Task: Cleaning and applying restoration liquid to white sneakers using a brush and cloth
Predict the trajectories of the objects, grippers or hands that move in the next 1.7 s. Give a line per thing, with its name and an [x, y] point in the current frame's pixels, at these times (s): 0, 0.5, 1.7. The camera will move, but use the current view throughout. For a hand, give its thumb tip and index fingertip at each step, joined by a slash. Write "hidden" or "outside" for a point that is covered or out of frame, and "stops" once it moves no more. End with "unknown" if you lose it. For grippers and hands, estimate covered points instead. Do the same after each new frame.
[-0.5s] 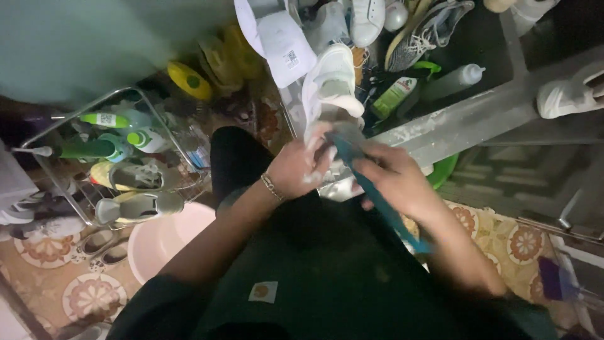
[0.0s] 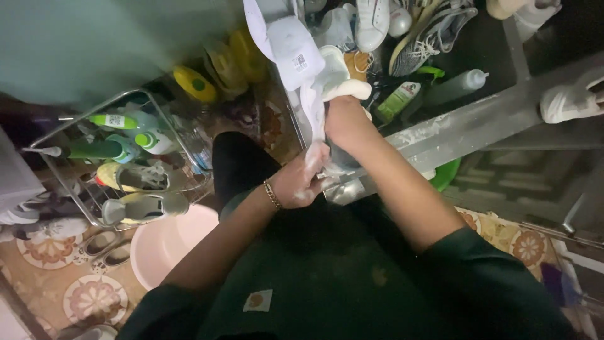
white sneaker: [326, 104] [339, 113] [340, 115]
teal long-handled brush: [362, 172] [346, 158] hidden
left hand: [333, 179]/[329, 158] [340, 194]/[337, 169] [328, 192]/[329, 176]
right hand: [325, 116]/[330, 114] [343, 137]/[339, 130] [352, 151]/[346, 159]

